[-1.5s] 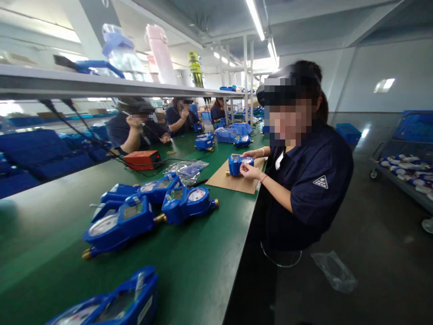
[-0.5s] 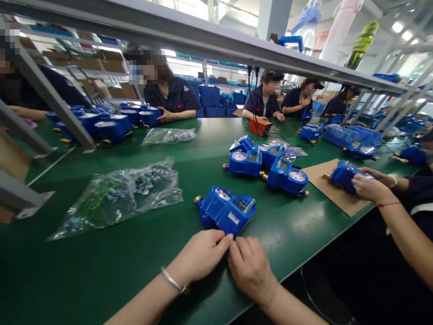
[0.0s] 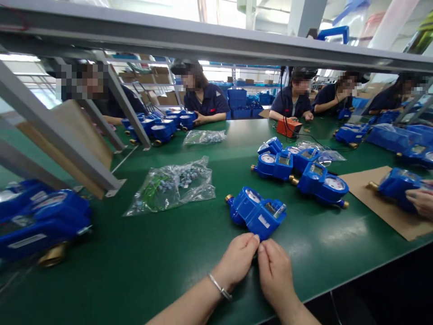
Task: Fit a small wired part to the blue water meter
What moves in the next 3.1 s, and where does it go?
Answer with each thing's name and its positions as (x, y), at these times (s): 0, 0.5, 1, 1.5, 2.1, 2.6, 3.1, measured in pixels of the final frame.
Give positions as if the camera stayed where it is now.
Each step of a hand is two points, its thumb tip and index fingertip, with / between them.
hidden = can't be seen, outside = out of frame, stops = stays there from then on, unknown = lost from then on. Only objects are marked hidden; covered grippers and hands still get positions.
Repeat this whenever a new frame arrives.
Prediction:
blue water meter: (256, 213) (254, 215) (230, 209) (233, 204) stops
small seal with green wire: hidden (247, 248) (208, 228) (212, 222) stops
left hand: (260, 235)/(260, 252) (249, 240)/(245, 252) (203, 202)/(207, 197) (174, 166)/(172, 164) (201, 198)/(202, 190) (173, 181)/(174, 182) unknown
right hand: (263, 248)/(255, 255) (279, 230)/(291, 207) (227, 227)/(249, 206) (238, 226)/(260, 203) (276, 216)/(273, 194) (281, 246)/(263, 235) (261, 252)/(260, 246)

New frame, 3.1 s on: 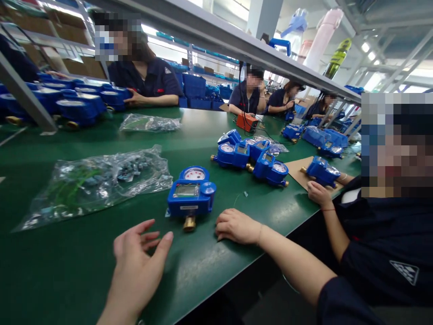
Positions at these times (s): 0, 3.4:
small seal with green wire: (245, 194) (234, 214)
right hand: (219, 238)/(219, 233) (227, 228)/(228, 210)

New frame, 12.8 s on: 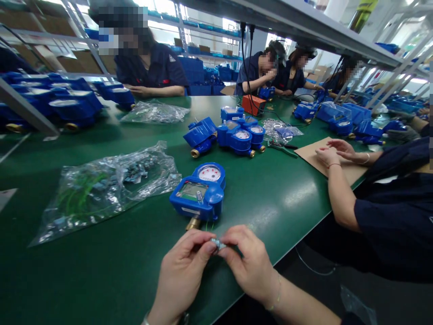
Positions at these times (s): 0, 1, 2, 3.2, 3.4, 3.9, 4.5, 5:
small seal with green wire: (218, 244) (210, 252) (218, 246) (216, 250) (216, 255) (214, 247) (214, 243) (213, 240)
left hand: (213, 243)/(214, 241) (209, 246)/(212, 244) (214, 243)/(213, 245) (216, 238)/(216, 259) (215, 240)/(217, 258) (214, 235)/(217, 253) (212, 232)/(215, 249) (211, 228)/(212, 248)
right hand: (223, 253)/(220, 243) (215, 257)/(210, 249) (224, 244)/(225, 258) (222, 255)/(220, 255) (220, 245)/(218, 259) (218, 243)/(217, 255) (218, 246)/(217, 249) (218, 245)/(218, 247)

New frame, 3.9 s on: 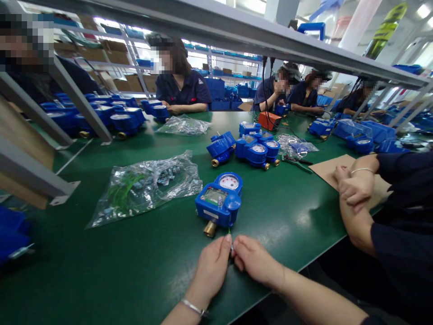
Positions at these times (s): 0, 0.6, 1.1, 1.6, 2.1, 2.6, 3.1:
blue water meter: (220, 200) (220, 200) (220, 200) (220, 200) (220, 200) (220, 200) (225, 226)
small seal with green wire: (231, 247) (231, 244) (231, 241) (229, 250) (228, 242) (226, 239) (259, 247)
left hand: (232, 237)/(233, 255) (231, 233)/(231, 251) (230, 230)/(229, 250) (226, 240)/(229, 258) (224, 240)/(227, 256) (195, 217)/(195, 211) (194, 219)/(206, 218)
right hand: (235, 245)/(232, 257) (234, 248)/(233, 252) (234, 247)/(234, 250) (234, 254)/(231, 252) (231, 250)/(232, 258) (236, 229)/(244, 207) (251, 213)/(241, 203)

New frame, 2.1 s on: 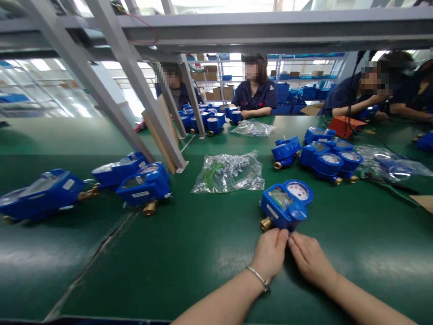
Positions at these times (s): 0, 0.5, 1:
blue water meter: (286, 205) (286, 205) (301, 218)
small seal with green wire: (290, 234) (289, 230) (338, 251)
left hand: (286, 231)/(286, 247) (265, 200)/(262, 196) (278, 200)/(281, 204)
right hand: (290, 243)/(290, 251) (302, 225)/(312, 207) (334, 214)/(316, 201)

